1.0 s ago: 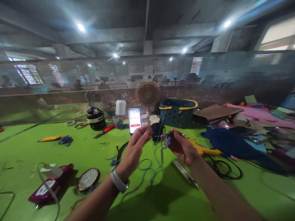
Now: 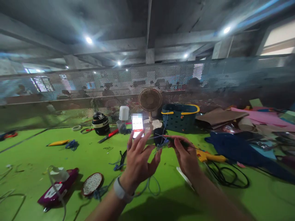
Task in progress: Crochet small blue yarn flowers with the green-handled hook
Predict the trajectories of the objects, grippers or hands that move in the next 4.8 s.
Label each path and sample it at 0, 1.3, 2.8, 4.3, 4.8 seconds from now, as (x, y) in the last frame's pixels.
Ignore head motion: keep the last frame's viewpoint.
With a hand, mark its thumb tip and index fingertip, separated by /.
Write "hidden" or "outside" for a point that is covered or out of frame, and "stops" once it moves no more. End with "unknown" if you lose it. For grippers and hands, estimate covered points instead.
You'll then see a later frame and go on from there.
green-handled crochet hook: (177, 141) (172, 151) (169, 150) stops
small blue crochet piece with trailing yarn: (164, 144) (158, 149) stops
left hand: (160, 153)/(161, 149) (160, 152)/(151, 134) (159, 152)/(152, 137) stops
right hand: (174, 139)/(173, 138) (163, 149)/(159, 147) (164, 147)/(161, 147) (161, 149)/(161, 146) (160, 150)/(160, 146)

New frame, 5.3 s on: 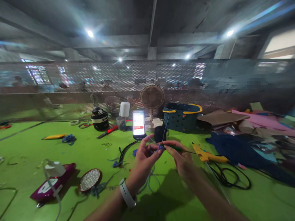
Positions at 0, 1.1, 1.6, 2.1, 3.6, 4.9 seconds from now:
green-handled crochet hook: (174, 147) (166, 150) (179, 146) (178, 145) (170, 150) (172, 151)
small blue crochet piece with trailing yarn: (161, 147) (160, 149) (162, 148) (162, 147) (154, 155) (152, 151)
left hand: (163, 149)/(154, 135) (163, 151)/(156, 134) (161, 152)/(159, 137) (158, 148)/(156, 135) (149, 157)/(154, 137) (150, 154)/(152, 135)
right hand: (165, 146)/(163, 144) (163, 153)/(159, 148) (172, 145)/(170, 139) (172, 145)/(170, 140) (169, 150)/(165, 147) (165, 151)/(160, 150)

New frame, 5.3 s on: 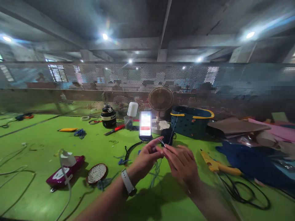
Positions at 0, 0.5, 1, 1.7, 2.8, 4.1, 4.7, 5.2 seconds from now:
green-handled crochet hook: (169, 150) (183, 155) (182, 151) (174, 149) (177, 162) (183, 157) (182, 160) (180, 159)
small blue crochet piece with trailing yarn: (163, 151) (162, 152) (164, 152) (164, 149) (164, 150) (158, 150) stops
left hand: (165, 152)/(164, 137) (157, 154)/(162, 141) (160, 155)/(164, 142) (166, 153)/(165, 139) (165, 149)/(161, 132) (157, 149)/(158, 135) (156, 149)/(158, 134) (158, 150)/(160, 135)
right hand: (167, 153)/(162, 149) (175, 154)/(171, 152) (179, 146)/(177, 144) (174, 146)/(172, 145) (169, 156)/(164, 152) (174, 156)/(172, 153) (173, 158)/(170, 156) (172, 159)/(170, 155)

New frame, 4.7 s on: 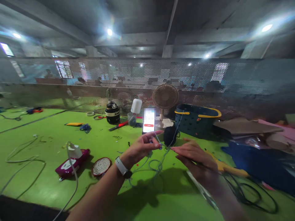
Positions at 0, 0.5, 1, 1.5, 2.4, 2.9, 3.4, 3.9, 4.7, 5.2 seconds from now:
green-handled crochet hook: (187, 158) (185, 157) (184, 159) (182, 157) (186, 157) (186, 158) (186, 158) (182, 157) (187, 157) (191, 153)
small blue crochet piece with trailing yarn: (161, 147) (163, 147) (170, 149) (167, 149) (161, 146) stops
left hand: (160, 146)/(162, 132) (162, 148)/(164, 132) (170, 150)/(165, 129) (166, 150)/(164, 130) (161, 146)/(161, 129) stops
right hand: (177, 156)/(174, 154) (176, 156)/(174, 152) (175, 154)/(171, 148) (174, 156)/(169, 151) (176, 154)/(173, 152) (175, 156)/(171, 152) (176, 156)/(172, 152) (176, 157)/(169, 151) (178, 155)/(174, 152) (181, 152)/(177, 148)

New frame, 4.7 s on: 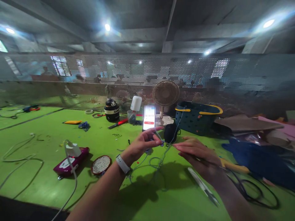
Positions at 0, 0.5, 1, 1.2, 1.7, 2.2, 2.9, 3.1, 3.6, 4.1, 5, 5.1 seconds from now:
green-handled crochet hook: (189, 154) (194, 150) (194, 146) (192, 147) (193, 149) (193, 147) (193, 146) (191, 144) (191, 143) (191, 144) (188, 150) (187, 150)
small blue crochet piece with trailing yarn: (162, 144) (163, 144) (165, 144) (165, 144) (164, 143) (165, 144) (166, 144) (167, 145) (167, 143) (167, 144) (172, 146) (171, 147)
left hand: (162, 143)/(162, 128) (162, 144)/(163, 129) (164, 145)/(164, 129) (164, 144)/(165, 129) (162, 143)/(163, 128) (163, 144)/(164, 128) (164, 144)/(164, 128) (165, 145)/(165, 128) (165, 143)/(164, 126) (165, 143)/(164, 127) (172, 147)/(170, 132) (172, 146)/(171, 133)
right hand: (180, 153)/(176, 149) (183, 149)/(179, 146) (187, 145)/(184, 142) (185, 146)/(184, 143) (184, 148)/(182, 145) (186, 147)/(184, 145) (187, 144)/(186, 142) (188, 142)/(187, 141) (189, 141)/(188, 140) (187, 142)/(187, 141) (179, 148)/(176, 146) (178, 149)/(176, 146)

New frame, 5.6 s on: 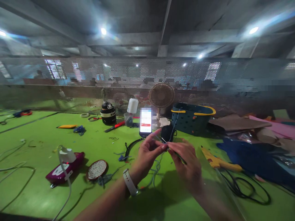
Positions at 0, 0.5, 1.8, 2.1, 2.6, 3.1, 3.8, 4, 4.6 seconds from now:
green-handled crochet hook: (177, 155) (176, 156) (180, 146) (183, 148) (183, 150) (182, 151) (184, 150) (185, 148) (187, 146)
left hand: (168, 146)/(161, 129) (167, 146)/(162, 132) (161, 151)/(164, 134) (168, 147)/(162, 132) (170, 149)/(162, 132) (170, 151)/(165, 135) (170, 152)/(165, 134) (170, 152)/(164, 133) (167, 150)/(161, 127)
right hand: (169, 151)/(166, 147) (170, 151)/(166, 148) (179, 145)/(176, 145) (174, 145)/(174, 144) (174, 148)/(170, 145) (175, 149)/(172, 146) (177, 152)/(173, 148) (180, 146)/(176, 145) (184, 144)/(180, 143)

